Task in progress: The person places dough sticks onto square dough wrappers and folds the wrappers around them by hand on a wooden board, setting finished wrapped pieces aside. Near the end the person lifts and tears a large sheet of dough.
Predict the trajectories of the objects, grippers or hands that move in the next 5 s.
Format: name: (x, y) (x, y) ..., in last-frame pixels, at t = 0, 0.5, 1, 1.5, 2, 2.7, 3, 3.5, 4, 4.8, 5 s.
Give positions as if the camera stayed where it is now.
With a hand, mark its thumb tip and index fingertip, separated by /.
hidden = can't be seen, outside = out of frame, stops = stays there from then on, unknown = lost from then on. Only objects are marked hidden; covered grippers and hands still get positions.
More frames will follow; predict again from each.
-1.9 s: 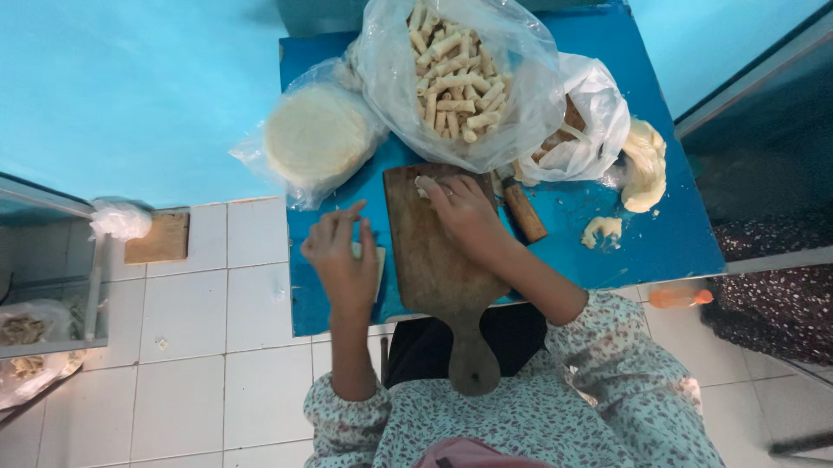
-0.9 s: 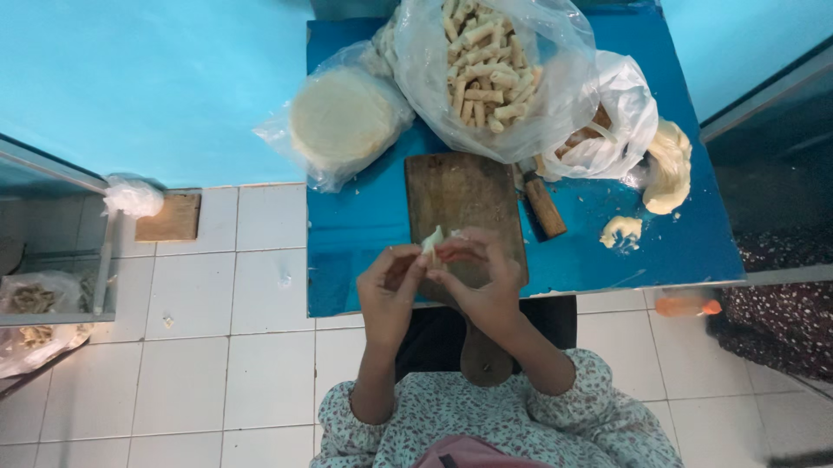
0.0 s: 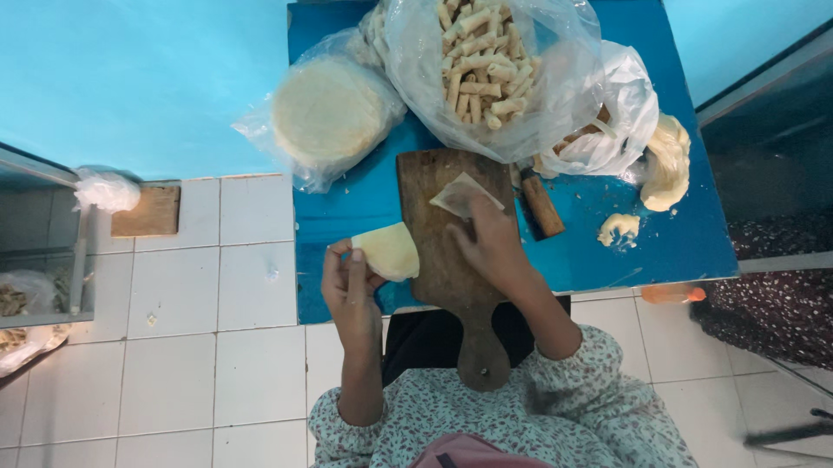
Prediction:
thin triangular dough wrapper: hidden hidden hidden (435, 275) (463, 231) (457, 218) stops
thin triangular dough wrapper: (389, 251) (455, 258) (451, 262) (479, 267) (554, 252) (490, 256) (472, 265) (473, 272) (480, 270) (484, 270) (474, 269)
left hand: (355, 251)/(362, 244) (443, 279)/(440, 272) (453, 284)/(438, 260) (410, 272)/(412, 266) (430, 229)/(434, 225) (490, 281)/(480, 266) (459, 279)/(466, 274) (466, 288)/(465, 282) (476, 293)/(475, 287) (473, 294)/(474, 287) (466, 294)/(463, 290)
right hand: (451, 225)/(456, 199) (456, 281)/(482, 255) (468, 283)/(493, 251) (508, 263)/(526, 236) (582, 252)/(606, 239) (491, 279)/(520, 264) (476, 292)/(509, 265) (481, 297)/(516, 272) (490, 293)/(524, 260) stops

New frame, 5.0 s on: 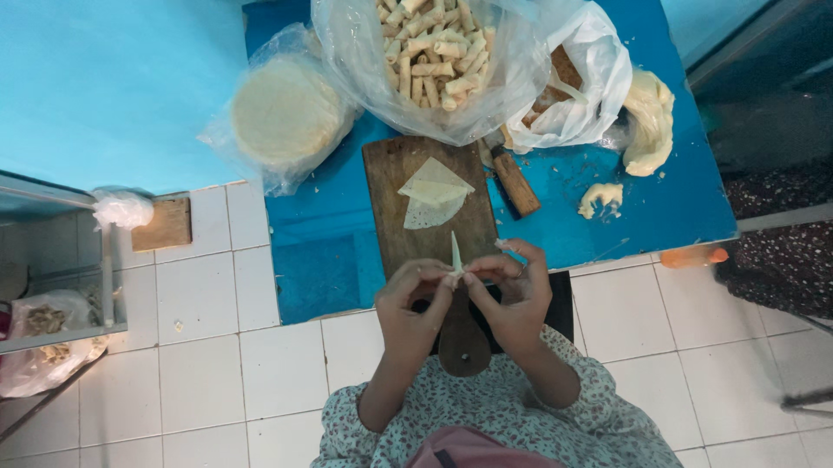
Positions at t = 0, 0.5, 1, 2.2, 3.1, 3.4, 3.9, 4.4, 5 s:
thin triangular dough wrapper: (432, 205) (432, 205) (432, 205) (432, 196) (435, 185) stops
thin triangular dough wrapper: hidden (474, 261) (489, 230) (450, 246) (450, 246) (450, 246) (445, 249) (445, 220) (448, 225)
thin triangular dough wrapper: (456, 255) (426, 265) (376, 251) (376, 248) (441, 205) stops
left hand: (449, 281)/(446, 277) (394, 262)/(399, 257) (337, 264)/(343, 253) (360, 249)/(363, 247) (427, 207)/(412, 173) (423, 215)/(403, 182) (431, 258)/(422, 253) (429, 230)/(429, 203) (417, 238)/(418, 217)
right hand: (471, 278)/(504, 244) (505, 254)/(519, 230) (495, 236)/(507, 222) (445, 175)/(437, 148) (466, 198)/(469, 166) (464, 204)/(467, 170) (466, 248)/(467, 220) (463, 233)/(469, 211) (609, 234)/(605, 204)

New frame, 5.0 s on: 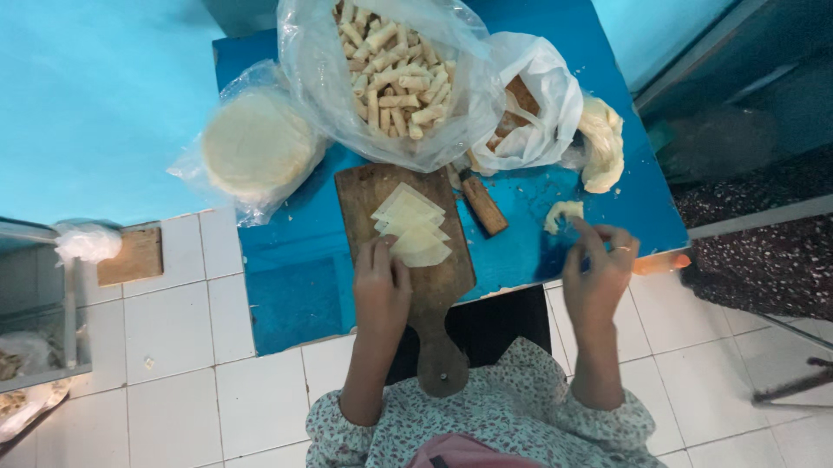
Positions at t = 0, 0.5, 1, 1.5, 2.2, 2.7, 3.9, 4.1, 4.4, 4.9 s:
left hand: (394, 260)/(394, 239) (395, 262)/(393, 243) (419, 271)/(415, 254) (425, 271)/(419, 253) (424, 270)/(420, 252) (426, 257)/(415, 230) (428, 253)/(419, 229) (428, 254)/(419, 228) (426, 251)/(418, 228) (409, 253)/(396, 234)
right hand: (576, 247)/(571, 219) (587, 249)/(571, 221) (504, 256)/(476, 232) (462, 243)/(434, 221) (471, 229)/(441, 213) (451, 229)/(416, 208) (456, 204)/(425, 173) (449, 199)/(419, 177) (472, 192)/(450, 171) (521, 114)/(532, 89)

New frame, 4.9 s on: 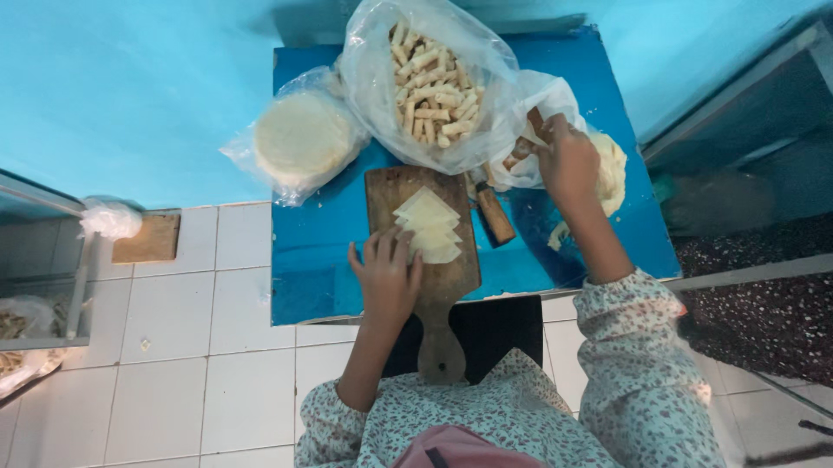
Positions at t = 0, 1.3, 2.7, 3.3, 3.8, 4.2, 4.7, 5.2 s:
small white plastic spoon: (536, 138) (491, 239) (543, 143) stops
left hand: (418, 255)/(409, 235) (416, 259)/(409, 253) (427, 267)/(421, 252) (427, 264)/(426, 247) (427, 267)/(426, 243) (427, 269)/(429, 243) (426, 273)/(426, 242) (425, 258)/(428, 230)
right hand: (535, 142)/(547, 121) (521, 246)/(537, 219) (542, 206)/(571, 189) (459, 260)/(472, 235) (445, 267)/(460, 244) (442, 277)/(458, 253) (441, 269)/(453, 238) (446, 260)/(446, 233)

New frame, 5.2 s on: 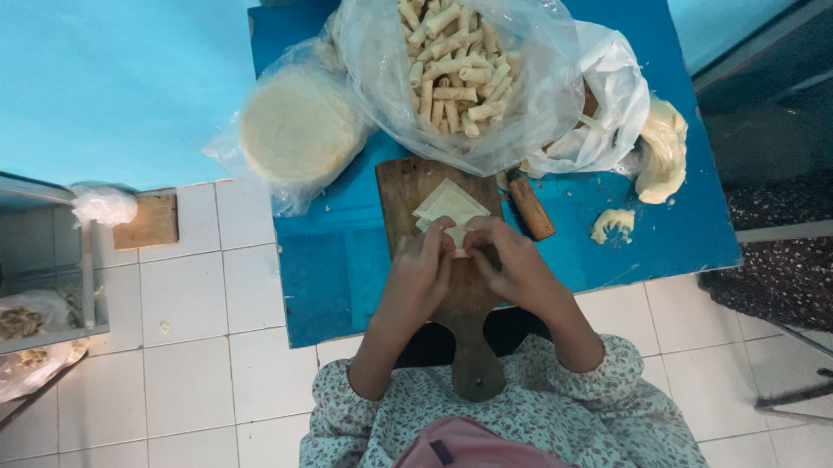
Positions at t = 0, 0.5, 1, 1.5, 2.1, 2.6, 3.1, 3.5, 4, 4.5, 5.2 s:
thin triangular dough wrapper: (459, 247) (458, 249) (455, 245) (453, 242) (450, 233) (455, 227) (476, 240) (483, 112) stops
small white plastic spoon: (592, 124) (592, 124) (592, 124) (592, 124) (592, 124) (592, 124) (592, 124) (592, 124) (580, 123) (571, 123) (574, 129)
left hand: (449, 256)/(451, 226) (452, 260)/(452, 249) (445, 251)/(444, 247) (444, 249)/(445, 244) (443, 237)/(436, 209) (452, 239)/(429, 200) (463, 253)/(422, 205) (442, 235)/(421, 208) (437, 234)/(420, 212) (431, 244)/(404, 225) (427, 235)/(412, 226)
right hand: (471, 255)/(472, 227) (469, 257)/(474, 235) (465, 254)/(468, 232) (466, 248)/(469, 227) (466, 252)/(460, 226) (464, 233)/(479, 198) (485, 249)/(476, 189) (601, 118)/(653, 85) (574, 130)/(592, 107) (579, 131)/(585, 96) (591, 124)/(619, 87)

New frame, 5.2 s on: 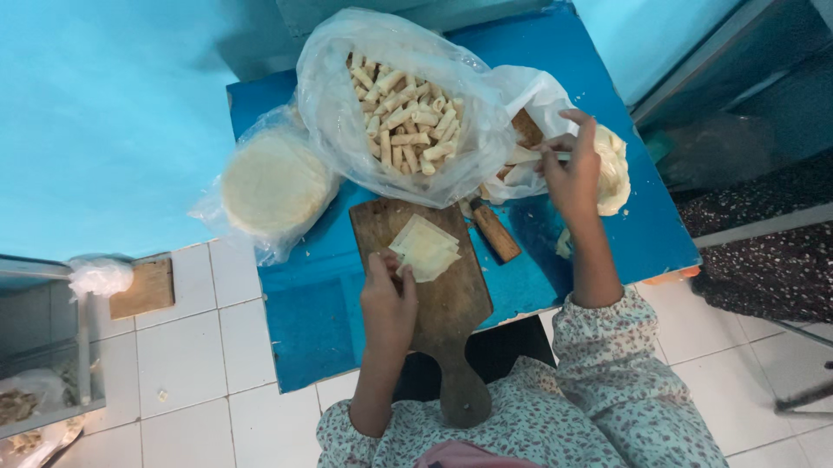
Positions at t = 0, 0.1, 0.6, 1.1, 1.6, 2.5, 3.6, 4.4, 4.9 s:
small white plastic spoon: (531, 155) (536, 152) (509, 222) (448, 253) (447, 253) (443, 256) (539, 152) stops
left hand: (409, 268)/(393, 260) (406, 268)/(390, 256) (406, 266)/(390, 249) (412, 267)/(390, 248) (410, 266)/(387, 245) (415, 269)/(391, 244) (426, 274)/(414, 241) (432, 274)/(418, 240) (433, 273)/(419, 240)
right hand: (547, 149)/(564, 115) (554, 143)/(576, 111) (528, 224)/(548, 181) (473, 260)/(483, 231) (477, 257)/(485, 231) (479, 260)/(483, 238) (461, 273)/(473, 244) (463, 265)/(477, 223) (450, 270)/(462, 234)

